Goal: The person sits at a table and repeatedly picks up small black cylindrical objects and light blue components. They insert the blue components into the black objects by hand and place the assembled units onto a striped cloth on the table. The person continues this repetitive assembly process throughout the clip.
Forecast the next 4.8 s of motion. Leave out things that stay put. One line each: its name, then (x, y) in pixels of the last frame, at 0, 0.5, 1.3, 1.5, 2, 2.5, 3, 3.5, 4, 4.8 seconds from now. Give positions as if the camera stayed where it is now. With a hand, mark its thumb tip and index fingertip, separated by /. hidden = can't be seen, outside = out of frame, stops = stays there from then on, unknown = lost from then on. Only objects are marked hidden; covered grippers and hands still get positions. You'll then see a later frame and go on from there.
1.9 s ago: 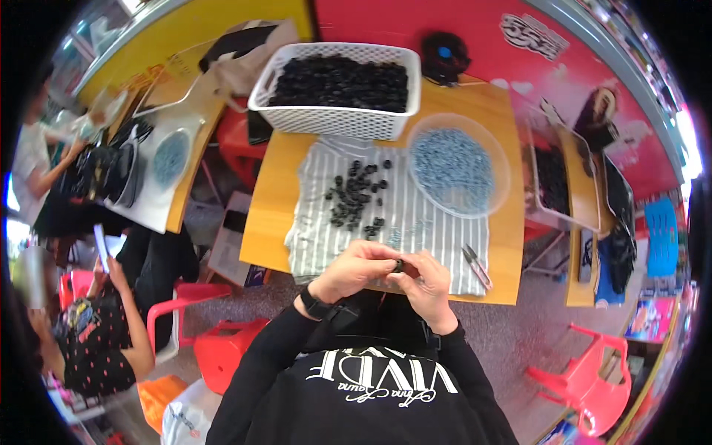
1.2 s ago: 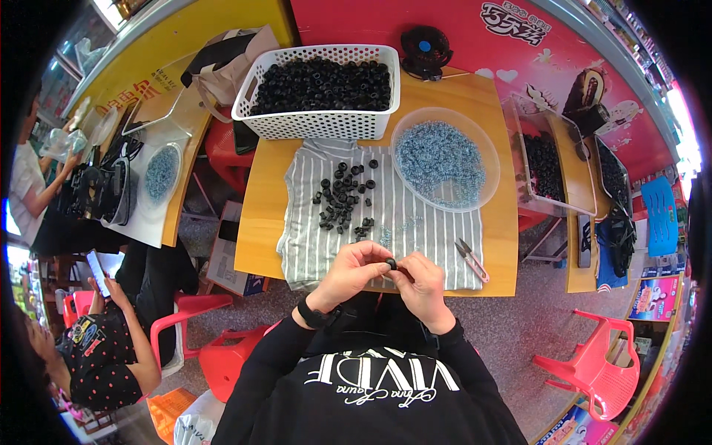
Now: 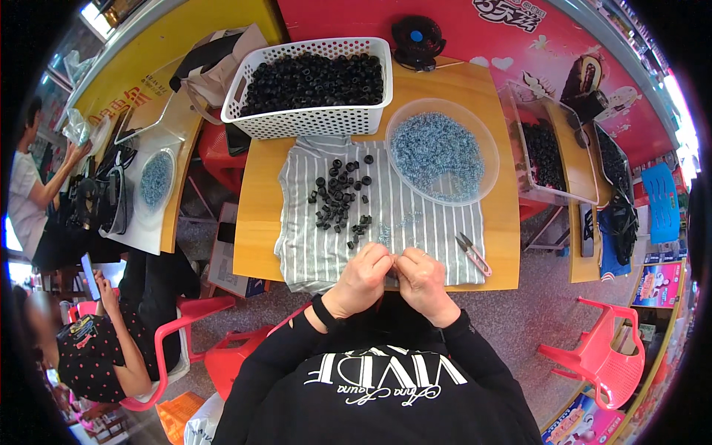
black plastic ring: hidden hidden (393, 283) (394, 287) (515, 200) hidden hidden hidden hidden hidden
black plastic ring: hidden hidden hidden hidden hidden hidden hidden (369, 239) (337, 261) (357, 249)
left hand: (382, 268)/(391, 262) (384, 263)/(389, 256) (387, 283)/(387, 277) (387, 286)/(388, 282) (387, 279)/(385, 272) (350, 254)/(348, 253) (342, 256)/(341, 255) (345, 259)/(346, 257) (330, 262)/(335, 253) (357, 252)/(357, 244)
right hand: (397, 266)/(399, 267) (395, 264)/(397, 263) (386, 293)/(393, 278) (386, 295)/(394, 281) (514, 210)/(522, 197) (400, 244)/(397, 231) (364, 208)/(356, 202) (373, 249)/(372, 238) (367, 258)/(363, 248) (408, 256)/(410, 255)

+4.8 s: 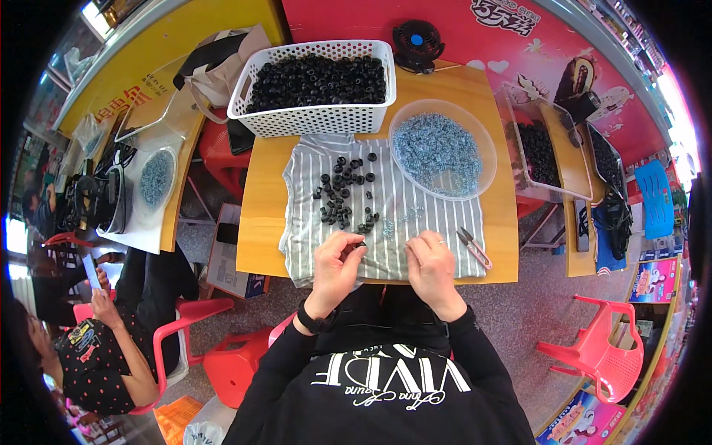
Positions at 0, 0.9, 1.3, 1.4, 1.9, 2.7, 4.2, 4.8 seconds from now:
black plastic ring: (360, 245) (373, 260) (378, 272) (378, 274) (366, 279) (372, 272) (378, 278) (383, 269)
small black cylindrical plug: hidden hidden (363, 246) (363, 246) (363, 246) (378, 273) hidden hidden
left hand: (360, 248)/(361, 240) (366, 263)/(372, 252) (370, 274)/(376, 262) (371, 277)/(377, 266) (358, 281)/(365, 270) (363, 275)/(371, 262) (371, 280)/(376, 271) (376, 269)/(384, 262)
right hand: (410, 251)/(412, 249) (423, 238)/(425, 231) (386, 276)/(388, 272) (384, 280)/(386, 276) (378, 267)/(382, 264) (379, 279)/(381, 273) (379, 284)/(387, 284) (382, 277)/(393, 271)

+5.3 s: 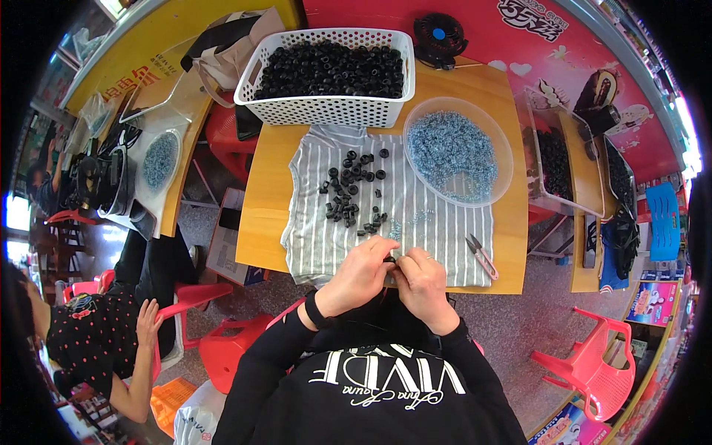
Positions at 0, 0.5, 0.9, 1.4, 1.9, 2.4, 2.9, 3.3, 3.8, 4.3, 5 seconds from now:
left hand: (388, 265)/(398, 247) (392, 273)/(404, 254) (396, 274)/(405, 256) (388, 257)/(394, 246) (379, 261)/(393, 253) (382, 270)/(398, 265) (382, 270)/(395, 262) (388, 261)/(393, 249) (389, 258)/(394, 253) (393, 281)/(404, 245) (363, 252)/(368, 238)
right hand: (397, 271)/(402, 269) (397, 281)/(396, 266) (397, 283)/(396, 266) (398, 267)/(395, 253) (392, 275)/(395, 263) (393, 279)/(399, 273) (392, 281)/(400, 274) (400, 270)/(402, 259) (397, 276)/(394, 260) (391, 287)/(390, 263) (572, 176)/(583, 156)

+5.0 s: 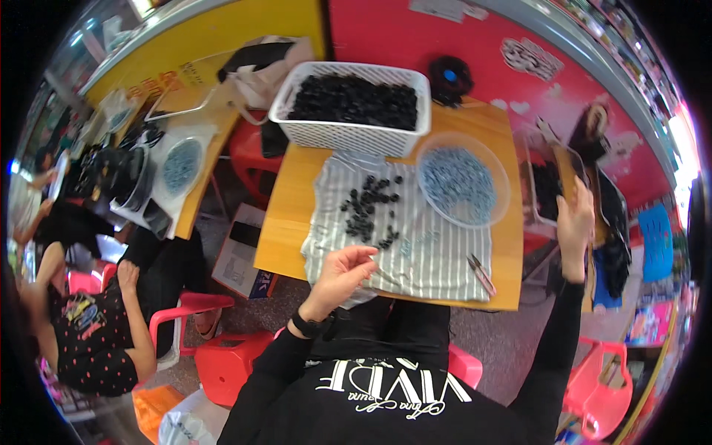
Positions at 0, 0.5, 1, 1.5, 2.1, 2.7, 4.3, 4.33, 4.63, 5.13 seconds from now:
left hand: (377, 267)/(382, 255) (381, 263)/(380, 251) (378, 264)/(379, 252) (377, 264)/(377, 252) (376, 263)/(376, 253) (375, 263)/(375, 253) (360, 259)/(362, 248) (359, 257)/(361, 247) (352, 256)/(352, 247) (354, 261)/(354, 251)
right hand: (563, 203)/(572, 186) (389, 229)/(385, 221) (388, 230)/(385, 227) (389, 231)/(387, 228) (398, 241)/(398, 238) (397, 244)/(396, 241) (385, 258)/(381, 251) (380, 257)/(377, 250) (395, 253)/(393, 248) (380, 219)/(379, 213)

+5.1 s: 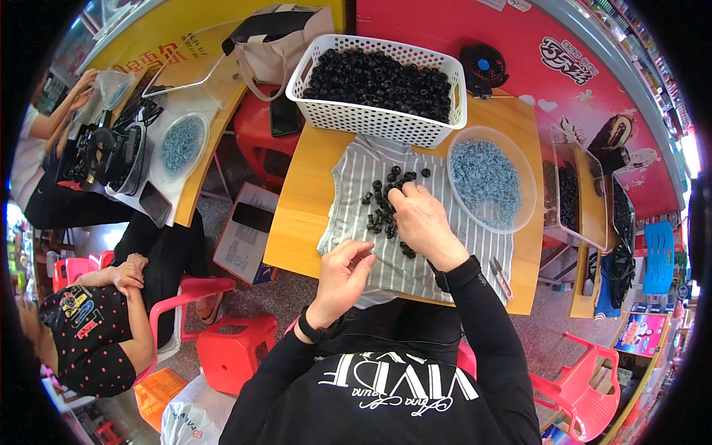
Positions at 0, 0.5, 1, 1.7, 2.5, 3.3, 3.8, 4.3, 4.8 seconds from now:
black plastic ring: hidden (405, 257) (395, 268) (403, 273) (409, 279) (400, 285) (375, 264) (388, 262) (384, 259)
left hand: (372, 258)/(373, 247) (393, 266)/(401, 250) (389, 269)/(400, 260) (395, 272)/(406, 263) (400, 280)/(411, 269) (392, 282)/(403, 275) (366, 265)/(377, 253) (379, 262)/(388, 251) (374, 260)/(385, 248)
right hand: (401, 212)/(400, 206) (408, 265)/(413, 254) (454, 274)/(454, 271) (456, 268)/(455, 262) (417, 287)/(418, 282) (408, 285)/(409, 277) (393, 227)/(390, 221) (396, 218)/(399, 212) (398, 220)/(399, 214)

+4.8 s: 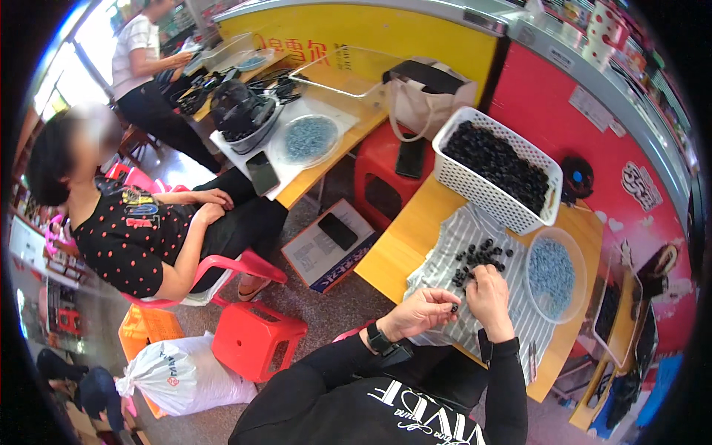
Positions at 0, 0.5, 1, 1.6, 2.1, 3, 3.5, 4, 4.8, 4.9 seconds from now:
black plastic ring: (454, 308) (470, 306) (484, 330) (481, 334) (481, 337) (476, 363) (480, 364) (482, 357) (484, 344) (484, 344)
small black cylindrical plug: hidden (526, 299) (492, 328) (487, 335) hidden hidden hidden hidden hidden hidden
left hand: (446, 306)/(458, 300) (463, 303)/(476, 299) (479, 327)/(487, 323) (476, 330)/(484, 326) (473, 336)/(480, 332) (474, 362)/(494, 348) (481, 359)/(497, 349) (479, 342)/(490, 333) (477, 343)/(487, 339) (477, 343)/(487, 339)
right hand: (474, 282)/(476, 278) (528, 295)/(523, 292) (496, 329)/(492, 323) (489, 338)/(490, 334) (488, 341)/(490, 340) (472, 367)/(473, 357) (474, 365)/(478, 354) (482, 345)/(489, 334) (480, 352)/(490, 345) (480, 352)/(490, 345)

